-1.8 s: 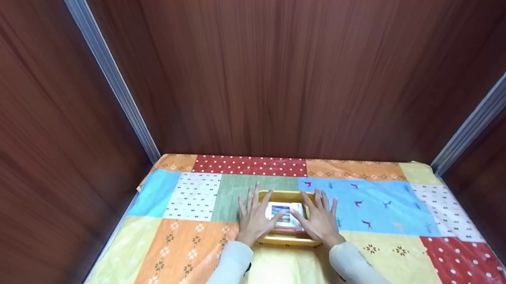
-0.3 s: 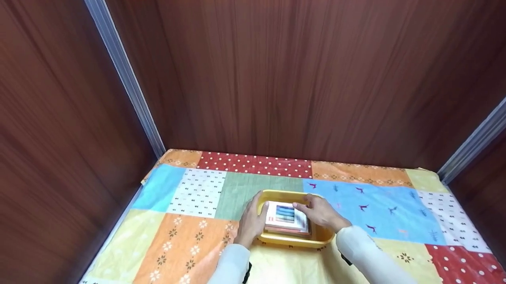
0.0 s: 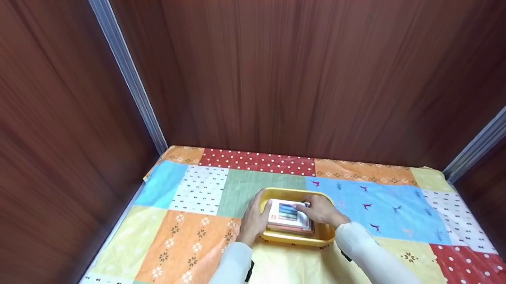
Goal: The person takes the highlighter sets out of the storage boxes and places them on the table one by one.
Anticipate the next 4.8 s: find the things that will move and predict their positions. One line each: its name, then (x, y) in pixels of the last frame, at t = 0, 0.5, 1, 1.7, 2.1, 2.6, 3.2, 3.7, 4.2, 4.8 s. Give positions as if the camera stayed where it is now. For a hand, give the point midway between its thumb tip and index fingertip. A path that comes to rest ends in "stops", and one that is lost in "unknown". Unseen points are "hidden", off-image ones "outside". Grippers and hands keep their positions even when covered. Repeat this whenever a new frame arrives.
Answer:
white boxed highlighter set: (289, 214) (289, 214) (288, 214) (288, 218) (288, 222) (289, 223) (290, 223) (292, 221) (294, 216) (299, 209)
right hand: (300, 202) (301, 207) (302, 209) (301, 209) (301, 216) (301, 216) (305, 216) (308, 216) (314, 211) (314, 208)

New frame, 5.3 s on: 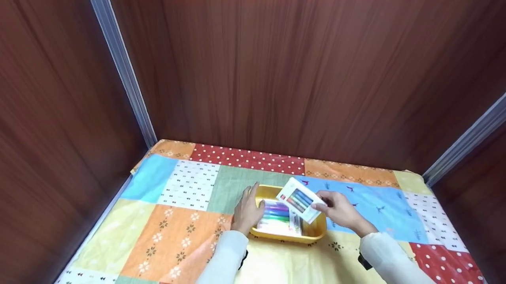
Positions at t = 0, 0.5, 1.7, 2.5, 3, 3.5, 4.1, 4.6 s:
white boxed highlighter set: (301, 200) (309, 199) (332, 198) (344, 204) (344, 212) (343, 220) (342, 222) (342, 225)
right hand: (315, 204) (323, 203) (344, 205) (353, 211) (355, 219) (354, 225) (352, 227) (352, 233)

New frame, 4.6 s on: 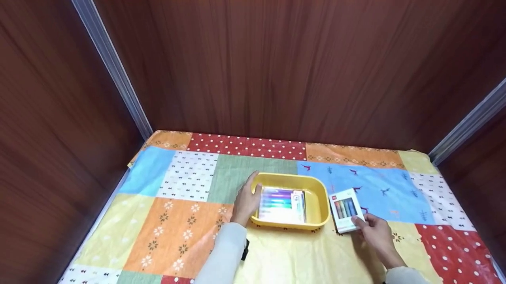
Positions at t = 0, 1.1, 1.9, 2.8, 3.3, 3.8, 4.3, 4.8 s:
right hand: (357, 217) (361, 224) (360, 226) (361, 219) (352, 214) (345, 210) (338, 206) (332, 199)

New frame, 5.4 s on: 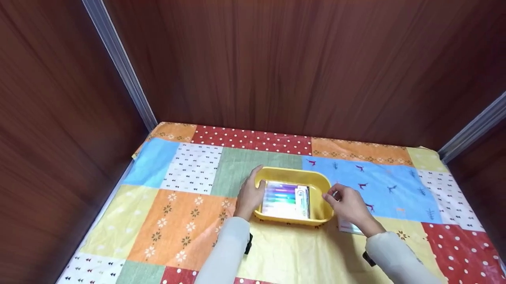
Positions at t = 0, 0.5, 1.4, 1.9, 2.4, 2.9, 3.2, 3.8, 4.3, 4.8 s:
clear pack of neon highlighters: (286, 200) (286, 200) (286, 200) (286, 200) (286, 200) (285, 199) (286, 199) (288, 199) (293, 200) (299, 201)
right hand: (329, 194) (320, 191) (301, 190) (295, 184) (287, 186) (284, 191) (283, 191) (286, 192) (294, 194) (301, 196)

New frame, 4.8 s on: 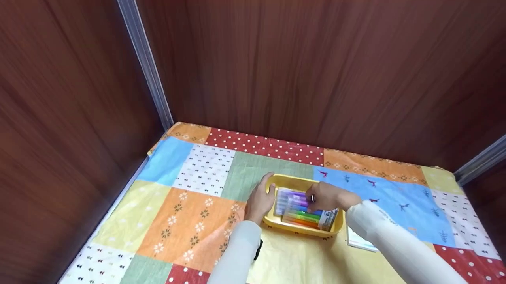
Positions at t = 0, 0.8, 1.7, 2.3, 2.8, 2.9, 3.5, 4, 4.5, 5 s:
clear pack of neon highlighters: (309, 211) (322, 207) (335, 197) (351, 198) (364, 200) (368, 200) (383, 203) (395, 213) (401, 225) (399, 231)
right hand: (312, 206) (327, 199) (340, 189) (355, 188) (369, 190) (371, 191) (389, 196) (404, 206) (415, 216) (414, 221)

